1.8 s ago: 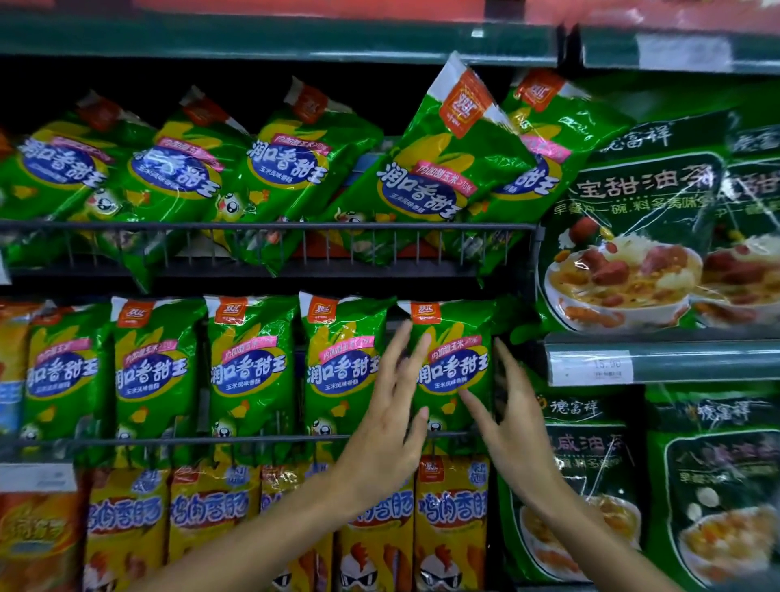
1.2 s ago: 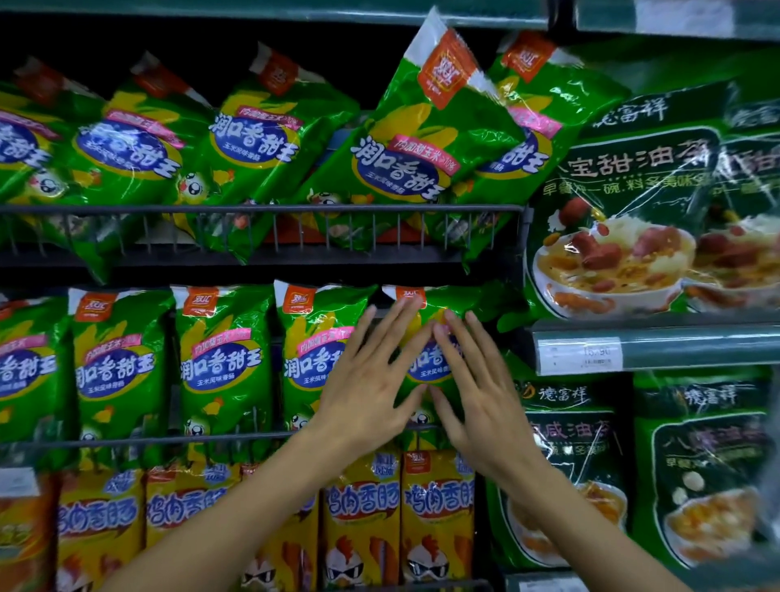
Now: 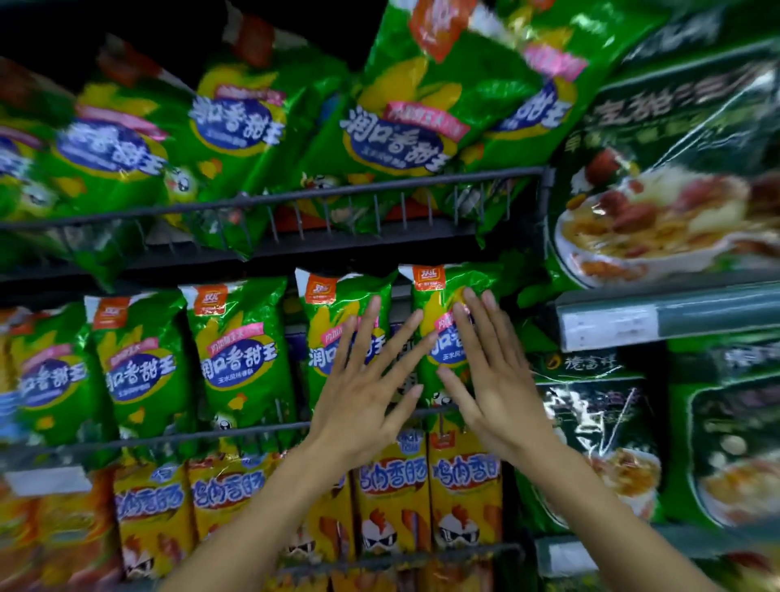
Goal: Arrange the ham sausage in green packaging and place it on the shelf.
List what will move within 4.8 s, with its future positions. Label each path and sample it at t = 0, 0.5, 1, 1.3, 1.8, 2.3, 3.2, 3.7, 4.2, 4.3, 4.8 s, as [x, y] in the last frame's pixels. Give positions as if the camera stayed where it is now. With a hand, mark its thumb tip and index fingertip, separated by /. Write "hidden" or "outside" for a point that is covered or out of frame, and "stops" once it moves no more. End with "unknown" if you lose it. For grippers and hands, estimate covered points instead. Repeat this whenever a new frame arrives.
green corn sausage pack: [408, 116] [408, 116] [408, 116] [415, 114] [352, 111] [328, 56] [338, 122] [335, 106] stops
green corn sausage pack: [542, 92] [542, 92] [542, 92] [542, 92] [542, 92] [542, 92] [542, 92] [542, 92] [515, 109] [512, 109] [494, 108]
left hand: [422, 382]/[430, 328] [373, 340]/[394, 271] [349, 121]/[340, 33] [375, 117]/[373, 49] [308, 112]/[297, 69] [284, 62]/[275, 15] [293, 102]/[270, 63] [307, 141]/[280, 39] [468, 131]/[462, 45] [470, 140]/[467, 55] [452, 154]/[449, 61]
right hand: [441, 364]/[461, 304] [500, 289]/[492, 232] [489, 166]/[494, 143] [456, 153]/[452, 144] [395, 150]/[414, 112] [362, 52]/outside [359, 94]/[397, 114] [443, 137]/[444, 54] [549, 136]/[581, 114] [536, 126]/[567, 134] [523, 99]/[547, 114]

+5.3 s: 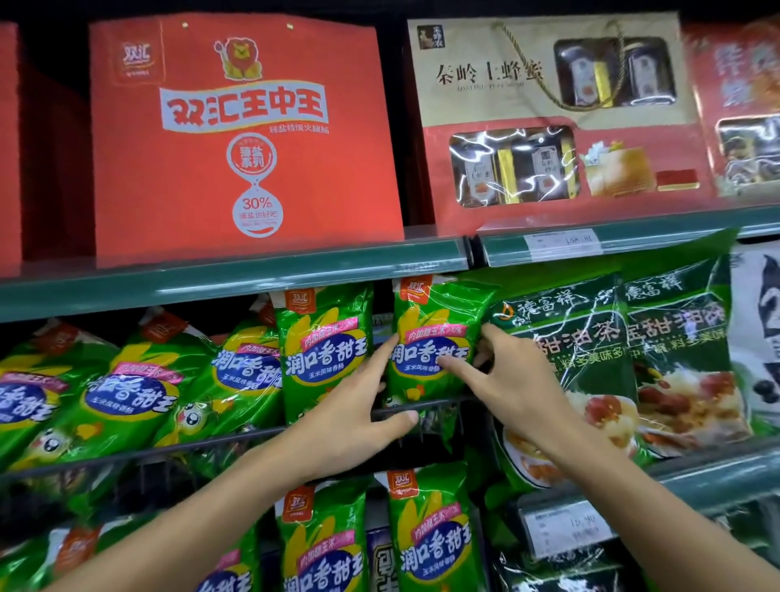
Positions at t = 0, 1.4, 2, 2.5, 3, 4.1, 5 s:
green corn sausage pack: [433, 348] [421, 349] [400, 338] [414, 351] [403, 353] stops
left hand: [422, 413]/[401, 327] [384, 408]/[399, 352] [384, 398]/[386, 335] [387, 410]/[401, 354] [390, 405]/[396, 344] [389, 403]/[395, 344] [317, 431]/[334, 374]
right hand: [437, 356]/[471, 360] [420, 335]/[442, 301] [413, 300]/[419, 295] [434, 327]/[443, 302] [414, 373]/[414, 319] [403, 378]/[408, 323] [391, 392]/[394, 328]

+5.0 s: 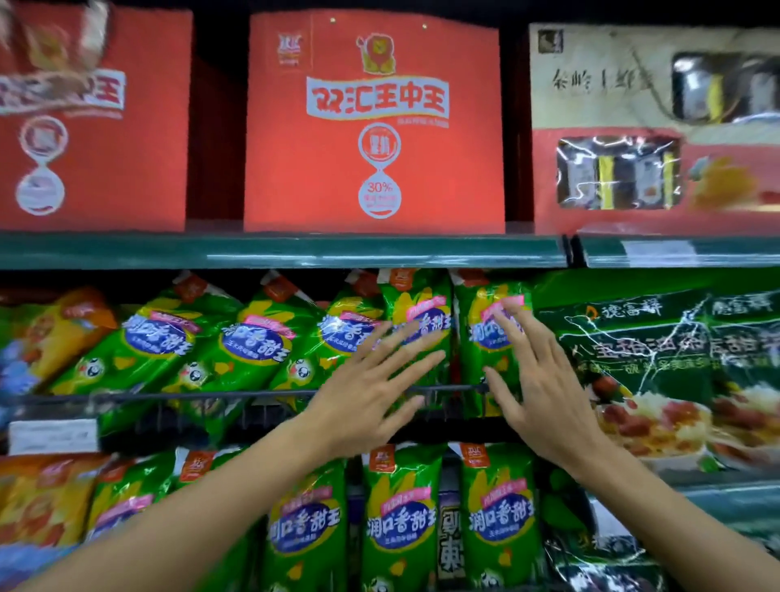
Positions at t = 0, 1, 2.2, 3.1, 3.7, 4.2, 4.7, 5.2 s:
green corn sausage pack: [339, 336] [343, 343] [318, 329] [327, 340] [328, 343] [326, 341] stops
green corn sausage pack: [247, 352] [247, 352] [247, 352] [247, 352] [247, 352] [247, 352] [252, 347] [263, 350]
left hand: [420, 394]/[436, 347] [304, 366]/[329, 317] [280, 365]/[282, 314] [286, 371]/[300, 325] [285, 372]/[302, 329] [286, 371]/[300, 325] [227, 334]/[226, 298] [236, 335]/[229, 304]
right hand: [486, 370]/[496, 313] [300, 363]/[360, 364] [329, 317]/[353, 275] [304, 380]/[340, 324] [322, 365]/[350, 306] [313, 373]/[325, 330] [293, 369]/[293, 337] [297, 364]/[291, 337]

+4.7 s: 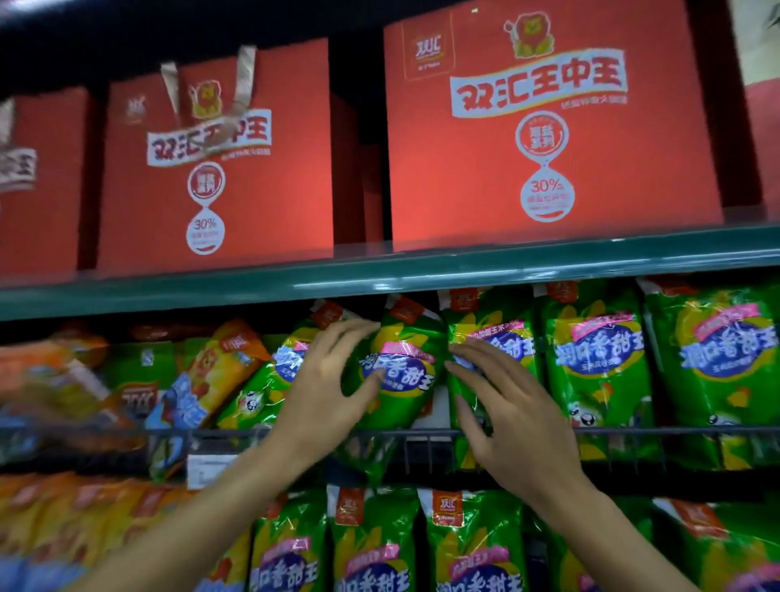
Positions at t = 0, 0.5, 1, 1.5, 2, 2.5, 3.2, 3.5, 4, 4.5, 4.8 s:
green corn sausage pack: [396, 376] [405, 378] [375, 379] [376, 374] stops
green corn sausage pack: [283, 369] [283, 369] [283, 369] [283, 369] [283, 369] [283, 369] [283, 369] [283, 369] [308, 355] [322, 375] [319, 374]
left hand: [385, 365]/[378, 325] [388, 365]/[372, 330] [348, 367]/[334, 343] [346, 359]/[332, 335] [346, 359]/[331, 335] [353, 396]/[365, 343] [362, 400]/[360, 340] [361, 401]/[356, 340] [315, 402]/[332, 367] [262, 363]/[275, 339] [252, 360]/[272, 337]
right hand: [455, 404]/[450, 366] [461, 398]/[448, 365] [428, 394]/[429, 364] [373, 376]/[407, 349] [387, 355]/[410, 338] [384, 381]/[395, 319] [362, 403]/[383, 338] [359, 401]/[376, 340] [374, 398]/[378, 360] [297, 398]/[332, 414] [290, 387]/[328, 411]

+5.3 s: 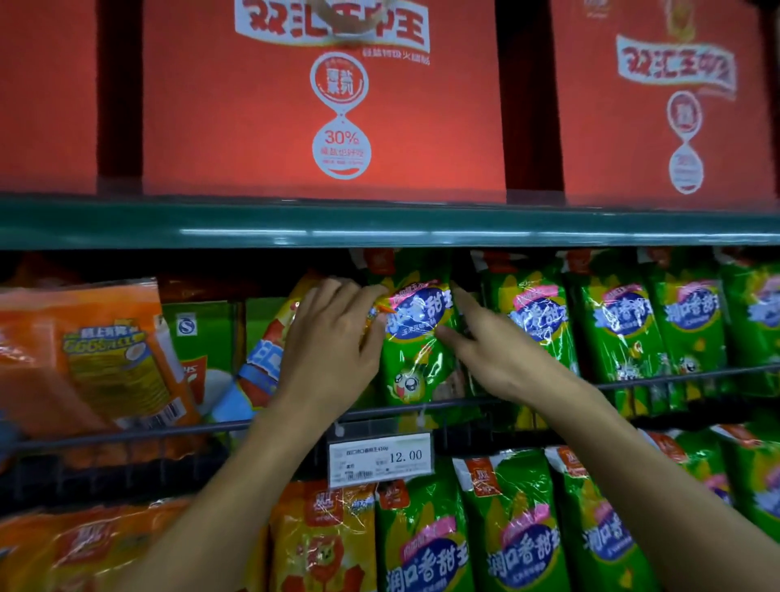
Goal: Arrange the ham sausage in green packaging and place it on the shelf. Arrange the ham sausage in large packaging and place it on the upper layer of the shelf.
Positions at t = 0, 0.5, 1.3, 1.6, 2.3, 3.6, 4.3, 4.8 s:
green corn sausage pack: [417, 332] [431, 342] stops
orange lion sausage pack: [271, 348] [271, 348] [271, 348] [271, 348] [325, 348] [292, 346] [271, 352] [243, 361]
large orange lion sausage pack: [95, 369] [95, 369] [95, 369] [95, 369] [95, 369] [95, 369] [95, 369] [122, 364]
left hand: [382, 313]/[379, 293] [388, 322]/[395, 301] [390, 317]/[397, 299] [383, 313]/[395, 297] [286, 356]/[272, 298] [275, 361]/[275, 300] [243, 459]/[272, 404] [21, 417]/outside
right hand: [439, 323]/[458, 279] [464, 341]/[473, 313] [424, 369]/[429, 321] [426, 365]/[428, 325] [321, 366]/[361, 390] [310, 347]/[320, 291] [303, 374]/[306, 320] [68, 424]/[147, 332]

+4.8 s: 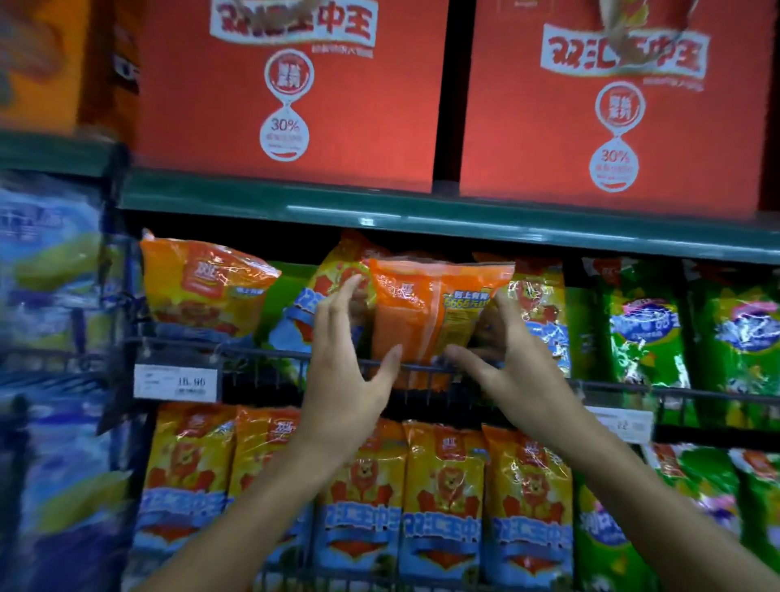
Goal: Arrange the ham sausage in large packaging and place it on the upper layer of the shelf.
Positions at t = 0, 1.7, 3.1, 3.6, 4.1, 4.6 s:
large orange lion sausage pack: [429, 317] outside [461, 245] [438, 304] [438, 303] [431, 308]
left hand: [405, 343]/[367, 275] outside [404, 303]/[405, 264] [404, 330]/[398, 303] [404, 325]/[390, 263] [398, 305]/[402, 261]
right hand: [443, 353]/[466, 298] outside [486, 314]/[521, 250] [459, 346]/[484, 296] [464, 334]/[497, 273] [445, 323]/[477, 267]

